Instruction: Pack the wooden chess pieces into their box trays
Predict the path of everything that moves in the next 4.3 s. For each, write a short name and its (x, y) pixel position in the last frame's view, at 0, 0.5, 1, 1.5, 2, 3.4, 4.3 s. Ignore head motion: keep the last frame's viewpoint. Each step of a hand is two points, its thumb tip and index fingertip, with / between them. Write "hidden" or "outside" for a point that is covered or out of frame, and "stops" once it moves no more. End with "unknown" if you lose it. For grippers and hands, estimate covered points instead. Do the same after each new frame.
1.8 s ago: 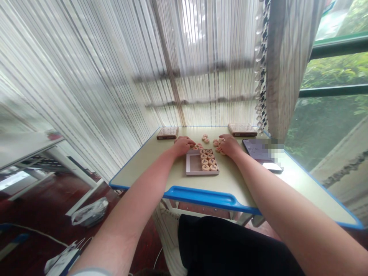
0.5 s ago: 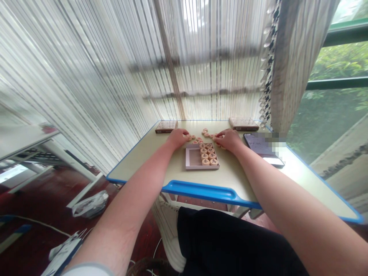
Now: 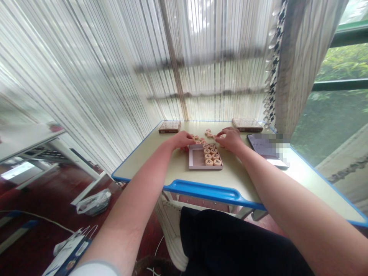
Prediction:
shallow box tray with chess pieces: (206, 156) (211, 160) (216, 164) stops
round wooden chess piece: (217, 139) (200, 150) (201, 153) stops
left hand: (198, 143)/(195, 145) (202, 134)/(201, 146) (198, 125)/(205, 146) (199, 126)/(204, 146) (198, 125)/(200, 139) (200, 136)/(198, 141) (200, 136)/(199, 140)
right hand: (215, 137)/(217, 137) (201, 152)/(198, 150) (202, 155)/(200, 152) (203, 153)/(200, 153) (226, 142)/(225, 140) (217, 146)/(216, 143) (219, 143)/(221, 142)

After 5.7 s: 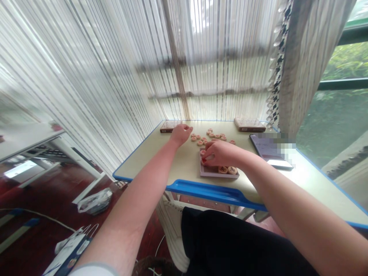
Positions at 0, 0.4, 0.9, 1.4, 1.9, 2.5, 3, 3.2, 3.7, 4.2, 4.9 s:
left hand: (192, 128)/(190, 132) (193, 128)/(191, 133) (193, 129)/(191, 134) (193, 130)/(192, 134) (195, 131)/(192, 134) (196, 132)/(193, 136) (198, 138)/(199, 137) (197, 138)/(201, 138) (198, 140)/(198, 136) (195, 141)/(196, 125) (194, 141)/(196, 137)
right hand: (205, 163)/(204, 163) (204, 160)/(206, 159) (203, 151)/(206, 152) (204, 150)/(204, 149) (204, 159)/(203, 159) (211, 139)/(211, 139) (219, 135)/(218, 136) (217, 134)/(217, 139) (231, 141)/(232, 136) (232, 146)/(234, 140) (233, 145)/(231, 139)

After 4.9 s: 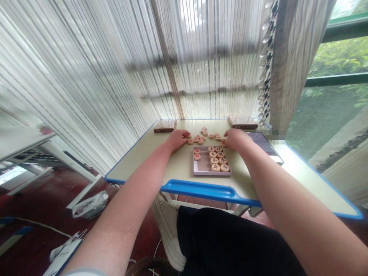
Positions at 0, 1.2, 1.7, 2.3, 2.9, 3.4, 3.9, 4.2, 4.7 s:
right hand: (227, 143)/(225, 137) (224, 132)/(223, 135) (226, 129)/(223, 132) (229, 124)/(225, 125) (230, 126)/(227, 124) (223, 136)/(218, 133) (224, 141)/(226, 140) (223, 140)/(225, 140) (208, 139)/(209, 137)

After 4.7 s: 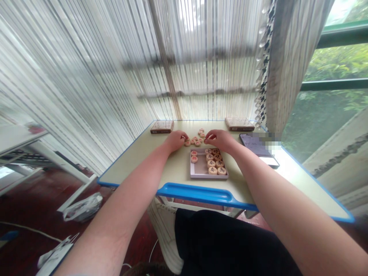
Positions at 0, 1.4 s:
round wooden chess piece: (207, 140) (199, 134)
left hand: (183, 139)/(188, 139) (197, 137)/(197, 134)
right hand: (205, 141)/(206, 139) (202, 136)/(200, 133)

